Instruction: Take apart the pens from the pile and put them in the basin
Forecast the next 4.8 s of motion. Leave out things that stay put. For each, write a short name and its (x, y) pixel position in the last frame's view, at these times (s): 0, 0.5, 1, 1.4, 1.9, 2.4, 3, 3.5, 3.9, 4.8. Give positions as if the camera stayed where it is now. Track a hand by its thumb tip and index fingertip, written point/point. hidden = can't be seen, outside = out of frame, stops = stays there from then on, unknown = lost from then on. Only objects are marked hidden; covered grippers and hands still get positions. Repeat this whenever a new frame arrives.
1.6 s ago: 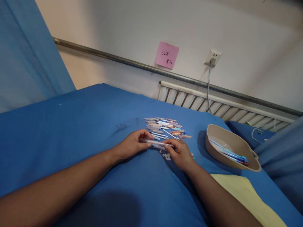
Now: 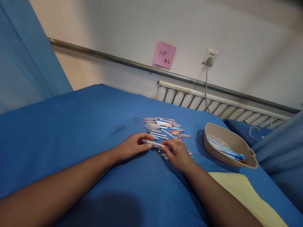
pale pink pen: (155, 143) (174, 133) (216, 138) hidden hidden hidden hidden hidden hidden hidden
blue pen section with exposed refill: hidden (165, 135) (165, 135) (165, 135) (166, 139) (165, 138) (165, 138) (160, 140) stops
left hand: (152, 147)/(154, 142) (151, 144)/(152, 140) (151, 143)/(152, 141) (151, 144)/(152, 142) (148, 139)/(149, 138) (149, 140)/(150, 139) (149, 139)/(150, 138) (143, 136)/(147, 131) (144, 137)/(147, 136) (147, 142)/(148, 141)
right hand: (162, 148)/(160, 147) (183, 138)/(179, 135) (220, 141)/(220, 142) (205, 126)/(202, 125) (177, 145)/(174, 142) (176, 142)/(174, 141) (175, 141)/(171, 138) (171, 145)/(168, 144) stops

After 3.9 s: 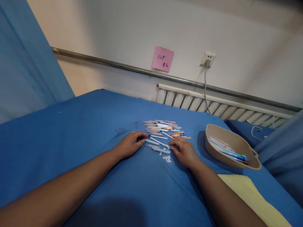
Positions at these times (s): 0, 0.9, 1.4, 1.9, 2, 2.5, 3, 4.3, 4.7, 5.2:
translucent grey pen barrel: (152, 142) (152, 144) (148, 144) (149, 147) (148, 146) (152, 145) (151, 144) (145, 140) (149, 151) (150, 154)
left hand: (145, 141)/(149, 138) (149, 145)/(150, 144) (149, 142)/(150, 142) (151, 143)/(149, 144) (150, 142)/(148, 143) (149, 146)/(148, 145) (148, 145)/(149, 144) (147, 138)/(146, 139) (151, 145)/(149, 149) (153, 151)/(153, 154)
right hand: (172, 147)/(169, 146) (173, 146)/(170, 146) (173, 147)/(170, 146) (172, 147)/(170, 147) (172, 147)/(169, 147) (174, 145)/(171, 144) (170, 132)/(165, 130) (169, 135)/(169, 136) (161, 147)/(161, 148) (156, 150)/(154, 151)

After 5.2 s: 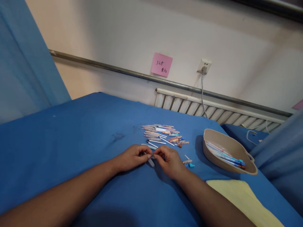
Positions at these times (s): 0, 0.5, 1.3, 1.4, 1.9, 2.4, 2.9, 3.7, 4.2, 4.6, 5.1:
translucent grey pen barrel: (151, 161) (150, 154) (148, 150) (148, 150) (148, 152) stops
white ink refill: (167, 141) (167, 141) (167, 140) (166, 141) (164, 145) (164, 146) (165, 145) stops
left hand: (153, 157)/(153, 160) (150, 148)/(148, 151) (148, 145)/(147, 147) (148, 145)/(147, 147) (149, 147)/(148, 149) stops
right hand: (155, 156)/(153, 157) (172, 144)/(169, 142) (173, 143)/(172, 145) stops

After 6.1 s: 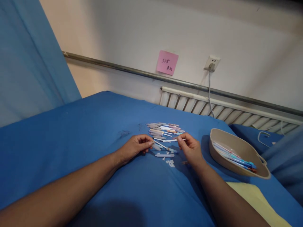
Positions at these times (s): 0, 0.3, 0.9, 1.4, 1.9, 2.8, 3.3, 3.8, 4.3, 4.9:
translucent grey pen barrel: (156, 147) (156, 148) (156, 148) (156, 147) (156, 147) (155, 147) (156, 149) (156, 147) (154, 149) (155, 153)
white ink refill: (172, 140) (172, 141) (171, 142) (171, 141) (169, 141) (165, 146) (163, 146) (161, 146) (161, 146) (162, 149)
left hand: (154, 144)/(154, 144) (154, 145)/(154, 145) (155, 145)/(153, 145) (154, 143)/(153, 144) (155, 144)/(154, 145) (154, 143)/(154, 147) (155, 144)/(154, 148) (155, 142)/(154, 145) (154, 142)/(152, 148) (156, 147)/(156, 149)
right hand: (179, 138)/(178, 142) (178, 139)/(177, 142) (177, 140)/(176, 143) (177, 140)/(176, 143) (174, 141)/(174, 144) (170, 146)/(170, 150) (168, 149)/(166, 149) (166, 152)/(160, 145) (165, 151)/(161, 146) (165, 154)/(159, 149)

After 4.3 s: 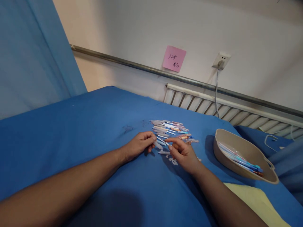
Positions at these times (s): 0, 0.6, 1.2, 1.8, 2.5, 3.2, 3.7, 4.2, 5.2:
translucent grey pen barrel: (158, 145) (159, 150) (158, 149) (160, 148) (161, 148) (161, 146) (160, 142) (161, 149) (165, 152)
white ink refill: (165, 143) (165, 145) (165, 145) (165, 144) (164, 145) (165, 143) (167, 142) (167, 144) (175, 142)
left hand: (159, 138)/(156, 144) (160, 143)/(160, 146) (159, 142)/(159, 146) (160, 142)/(162, 140) (161, 142)/(160, 145) (160, 140)/(159, 145) (158, 137)/(157, 142) (161, 143)/(163, 139) (164, 150)/(167, 145)
right hand: (169, 148)/(165, 143) (168, 151)/(163, 145) (169, 150)/(164, 145) (169, 148)/(165, 145) (167, 151)/(162, 142) (170, 145)/(164, 141) (172, 145)/(166, 141) (171, 145)/(165, 143) (169, 146)/(171, 151)

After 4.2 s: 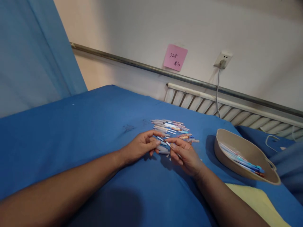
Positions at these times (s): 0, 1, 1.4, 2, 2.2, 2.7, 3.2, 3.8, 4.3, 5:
translucent grey pen barrel: (161, 148) (166, 152) (166, 153) (158, 137) (155, 138) (151, 136) (149, 135) (151, 140) (151, 138) (158, 140)
white ink refill: (168, 144) (176, 142) (177, 141) (178, 139) (176, 141) (170, 146) (168, 145) (165, 145) (163, 142) (162, 140)
left hand: (162, 143)/(164, 139) (165, 149)/(167, 145) (164, 149)/(165, 148) (160, 136)/(160, 142) (165, 147)/(163, 143) (162, 141)/(161, 141) (160, 138)/(158, 139) (162, 143)/(160, 144) (162, 142)/(161, 144) (156, 132)/(155, 141)
right hand: (172, 145)/(166, 143) (170, 145)/(172, 151) (171, 144)/(172, 149) (173, 141)/(173, 146) (170, 142)/(171, 148) (171, 142)/(169, 151) (169, 145)/(170, 150) (167, 147)/(167, 151) (169, 151)/(160, 143) (171, 148)/(164, 143)

